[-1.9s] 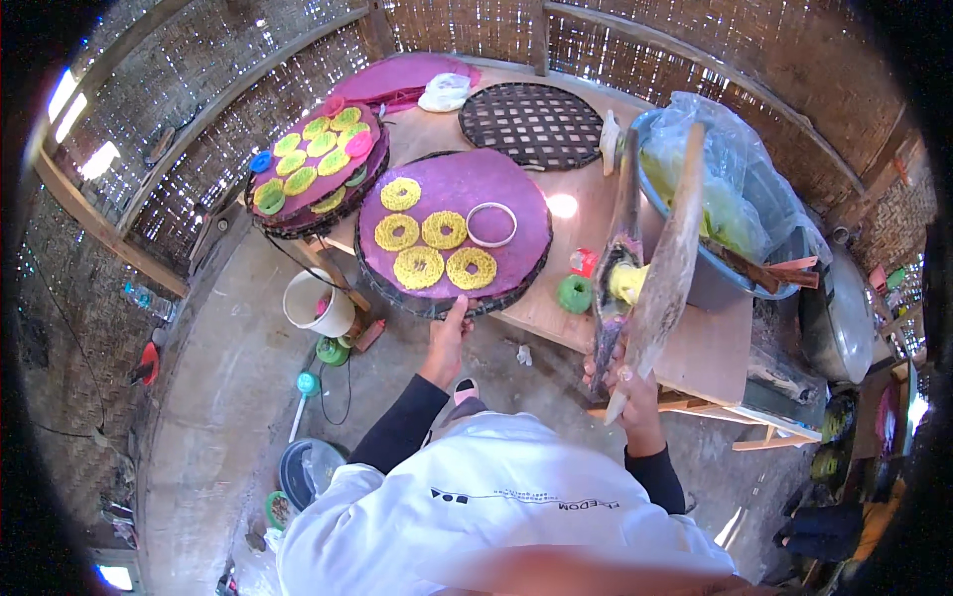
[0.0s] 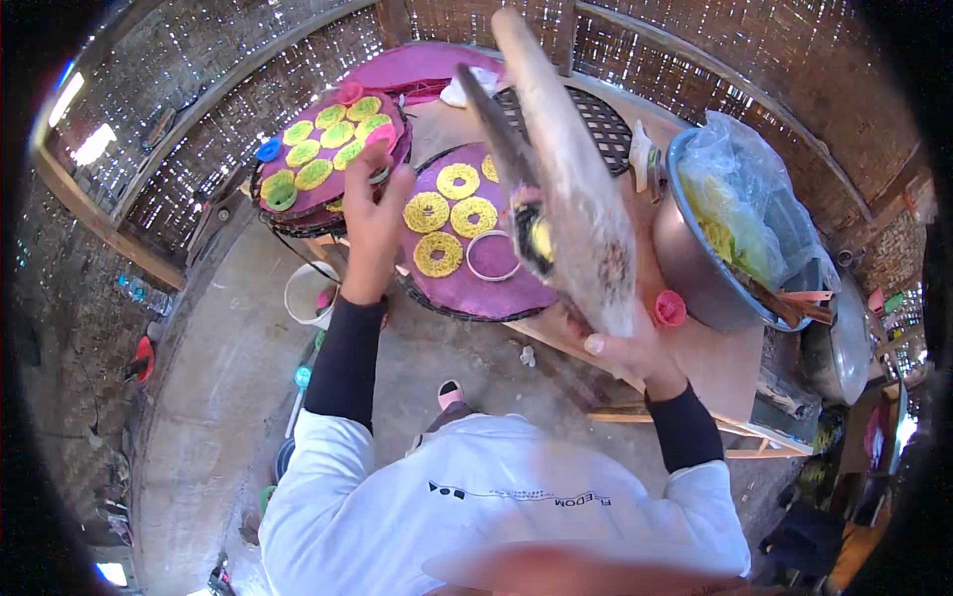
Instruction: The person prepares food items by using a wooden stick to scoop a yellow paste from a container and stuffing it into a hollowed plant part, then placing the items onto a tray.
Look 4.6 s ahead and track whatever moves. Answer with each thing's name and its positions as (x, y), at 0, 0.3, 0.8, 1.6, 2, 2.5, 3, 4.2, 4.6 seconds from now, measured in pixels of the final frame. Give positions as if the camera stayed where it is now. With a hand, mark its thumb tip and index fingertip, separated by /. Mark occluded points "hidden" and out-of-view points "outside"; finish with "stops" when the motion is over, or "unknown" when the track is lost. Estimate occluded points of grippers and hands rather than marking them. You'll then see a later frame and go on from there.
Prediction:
white plastic ring mold: (494, 255) (492, 255) (475, 275) (474, 283) (474, 283) (474, 283) (474, 283) (482, 283) (515, 246)
wooden press barrel with red nozzle: (532, 231) (531, 210) (514, 217) (471, 254) (468, 269) (470, 264) (470, 276) (403, 232) (424, 222)
wooden press plunger with long handle: (588, 216) (581, 203) (554, 202) (486, 216) (478, 238) (483, 237) (478, 252) (420, 199) (442, 190)
left hand: (417, 201)/(406, 170) (488, 316)/(489, 275) (456, 318)/(455, 279) (348, 182)/(387, 152) (368, 193)/(394, 179) (376, 194)/(392, 196) (372, 212)/(392, 204) (436, 232)/(425, 215) (453, 227)/(441, 203)
right hand: (587, 353)/(571, 299) (552, 309)/(550, 269) (538, 307)/(542, 276) (541, 243)/(526, 280) (528, 256)/(523, 285) (531, 257)/(554, 272) (524, 268)/(548, 283) (491, 311)/(494, 256) (539, 224)/(554, 190)

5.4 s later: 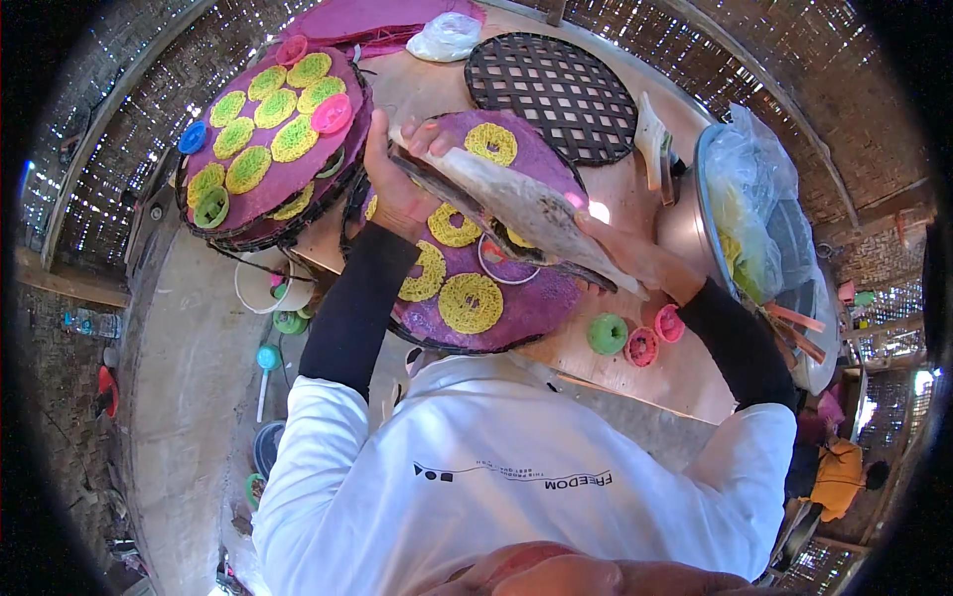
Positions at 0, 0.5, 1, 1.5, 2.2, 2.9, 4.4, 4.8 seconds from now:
wooden press barrel with red nozzle: (509, 238) (516, 251) (506, 230) (511, 211) (534, 235) (474, 119) (608, 150) (682, 180)
wooden press plunger with long handle: (521, 209) (531, 225) (519, 211) (527, 179) (668, 221) (645, 96) (647, 102) (683, 103)
wooden spatula stick: (774, 335) (774, 335) (774, 335) (774, 335) (774, 335) (774, 335) (780, 321) (799, 289)
left hand: (374, 111)/(401, 137) (408, 141)/(409, 172) (387, 125)/(393, 158) (501, 223)/(506, 176) (532, 278)/(560, 236) (517, 85)/(516, 12) (624, 121)/(611, 79) (682, 160)/(681, 138)
right hand: (579, 220)/(558, 261) (581, 231)/(581, 272) (561, 226)/(578, 245) (587, 213)/(587, 248) (646, 227)/(677, 185) (749, 269)/(755, 262) (755, 307)/(746, 286) (783, 301)/(786, 262)

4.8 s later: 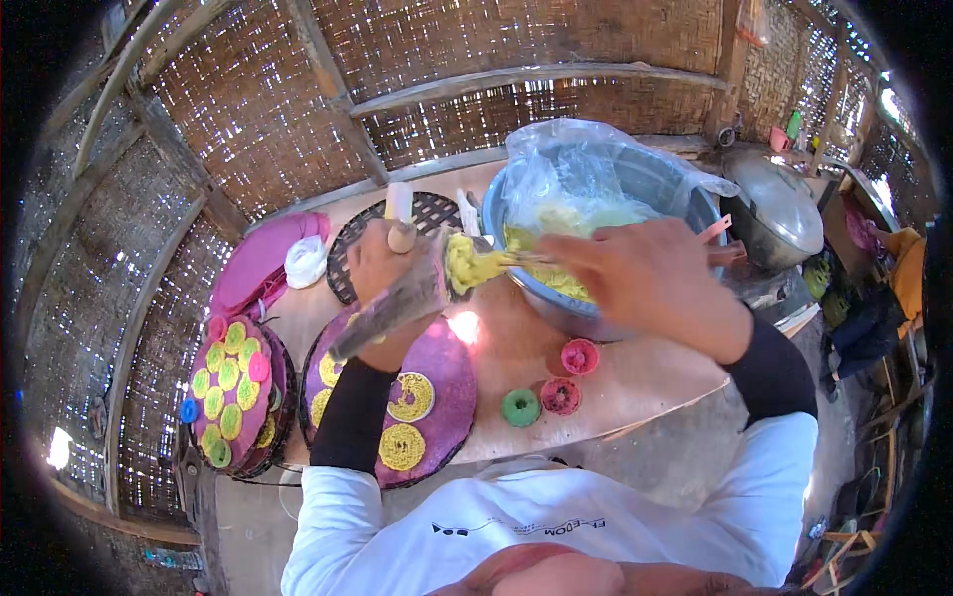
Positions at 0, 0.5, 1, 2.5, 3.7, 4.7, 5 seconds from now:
wooden press barrel with red nozzle: (447, 271) (369, 269) (389, 268) (357, 391) (393, 375) (419, 371) (372, 367)
wooden press plunger with long handle: (399, 223) (337, 230) (358, 220) (433, 324) (401, 347) (418, 339) (377, 333)
wooden spatula stick: (573, 261) (509, 289) (509, 317) (647, 293) stops
left hand: (434, 259)/(419, 246) (353, 286)/(364, 240) (347, 273)/(378, 243) (398, 396)/(362, 363) (283, 316)/(303, 327) (288, 333)/(323, 306) (399, 381)/(378, 336)
right hand: (580, 280)/(553, 250) (572, 348)/(553, 303) (555, 360)/(543, 324) (437, 363)/(436, 308) (445, 352)/(462, 379) (450, 355)/(474, 371) (443, 351)/(449, 365)

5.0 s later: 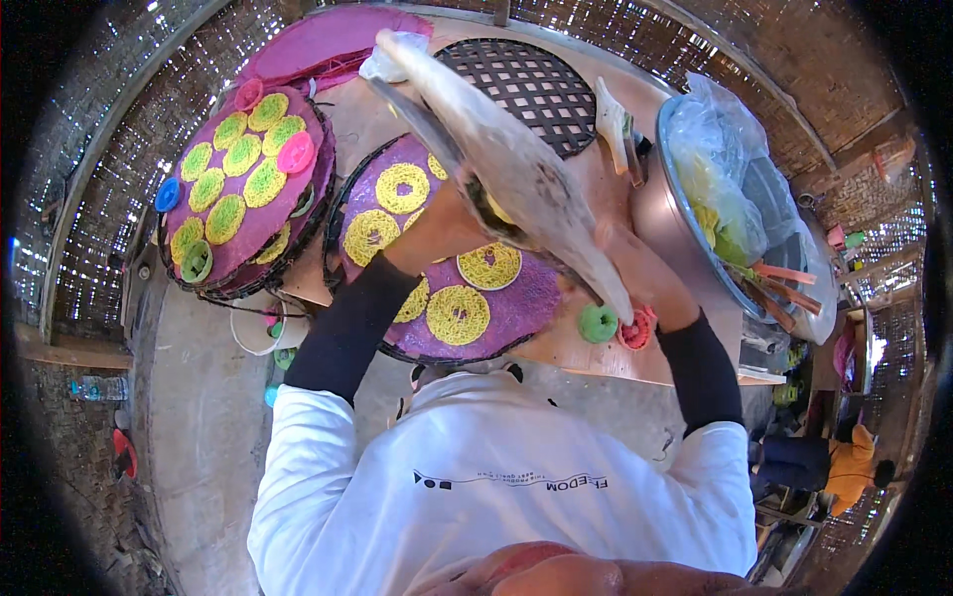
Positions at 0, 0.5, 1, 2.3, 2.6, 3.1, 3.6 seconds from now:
white plastic ring mold: (488, 261) (492, 259) (495, 257) (488, 202) stops
wooden press barrel with red nozzle: (484, 206) (401, 185) (392, 187) (494, 184) (486, 193) (495, 187) (468, 178)
wooden press plunger with long handle: (514, 171) (429, 149) (419, 150) (504, 154) (493, 165) (503, 165) (475, 153)
left hand: (524, 240)/(519, 176) (443, 196)/(426, 167) (423, 210)/(423, 180) (357, 75)/(386, 91) (365, 90)/(370, 121) (394, 103)/(392, 133) (346, 96)/(366, 110)
right hand: (583, 233)/(563, 246) (501, 295)/(497, 222) (505, 293)/(501, 225) (547, 168)/(537, 211) (528, 177)/(540, 219) (546, 177)/(569, 209) (511, 170)/(548, 198)

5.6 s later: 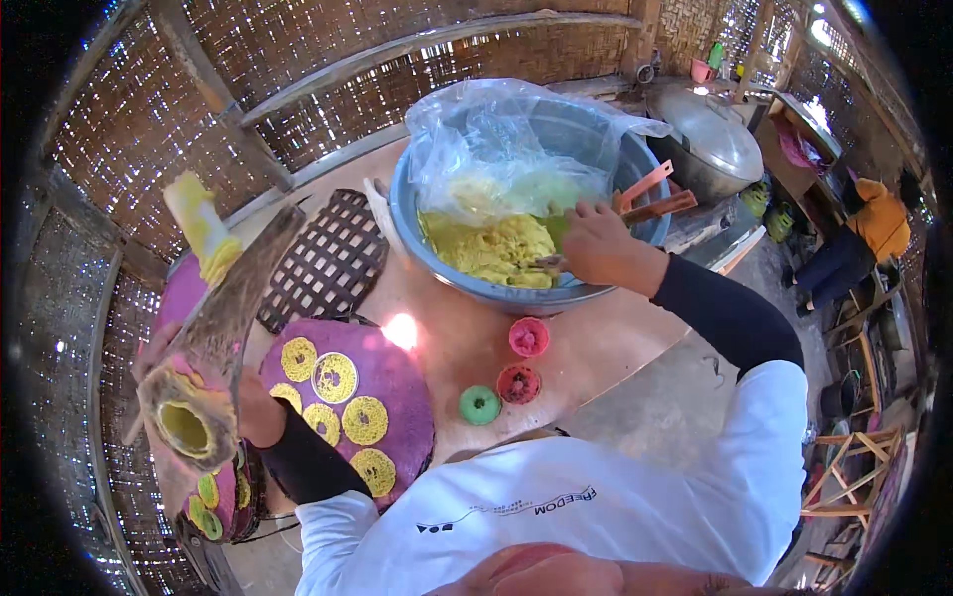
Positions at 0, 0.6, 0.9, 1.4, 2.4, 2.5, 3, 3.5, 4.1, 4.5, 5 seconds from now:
wooden press barrel with red nozzle: (191, 410) (236, 386) (242, 381) (301, 315) (282, 304) (277, 311) (161, 376) (184, 459) (275, 433) (342, 440) (272, 363)
wooden press plunger with long handle: (216, 261) (247, 272) (257, 270) (281, 237) (223, 273) (216, 288) (258, 324) (312, 457) (314, 365) (291, 417) (260, 319)
wooden spatula stick: (614, 231) (593, 221) (587, 230) (578, 218) (407, 290) (403, 318) (592, 224) (577, 240) stops
left hand: (179, 363)/(152, 338) (218, 345)/(196, 330) (229, 337)/(208, 326) (279, 285)/(265, 276) (268, 317)/(247, 272) (230, 338)/(245, 269) (188, 360)/(170, 337) (214, 483)/(196, 447) (311, 436)/(278, 410) (370, 452)/(343, 415) (154, 325)/(180, 268)
right hand: (560, 260)/(569, 247) (560, 236)/(530, 233) (538, 251)/(505, 251) (591, 224)/(554, 216) (488, 324)/(451, 284) (462, 340)/(426, 305) (580, 232)/(579, 225) (338, 404)/(299, 453) (314, 417)/(301, 316) (321, 474)/(292, 383) (321, 330)/(340, 346)

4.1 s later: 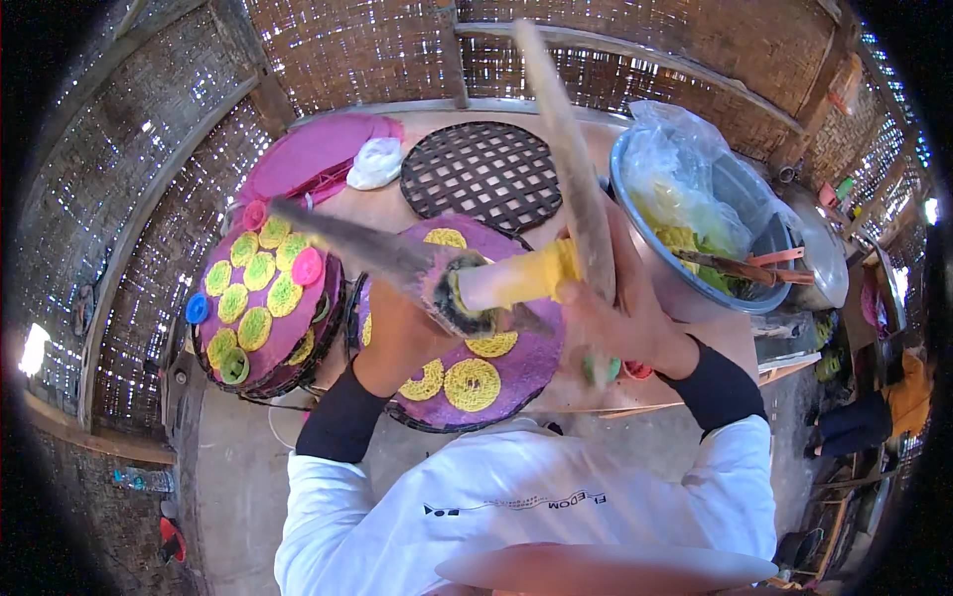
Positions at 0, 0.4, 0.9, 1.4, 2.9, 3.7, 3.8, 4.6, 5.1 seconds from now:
white plastic ring mold: (475, 282) (475, 282) (475, 282) (475, 282) (477, 280) (536, 300) (544, 323) (540, 350) (536, 369)
wooden press barrel with red nozzle: (451, 291) (473, 337) (468, 228) (470, 259) (351, 252) (360, 269) (365, 272) (469, 361) (592, 312)
wooden press plunger with long handle: (581, 238) (483, 282) (483, 183) (475, 231) (362, 209) (377, 227) (384, 231) (488, 304) (636, 293)
left hand: (494, 309)/(471, 268) (499, 360)/(487, 315) (332, 130)/(398, 97) (379, 168)/(394, 175) (388, 243)/(351, 219) (392, 270)/(381, 249) (394, 277)/(384, 255) (488, 371)/(465, 322) (478, 419)/(478, 429)
right hand: (562, 282)/(578, 196) (484, 352)/(504, 251) (546, 223)/(527, 250) (522, 251)/(523, 273) (477, 309)/(478, 250) (537, 323)/(533, 259) (544, 348)/(537, 282) (546, 413)/(524, 390) (622, 388)/(593, 363)

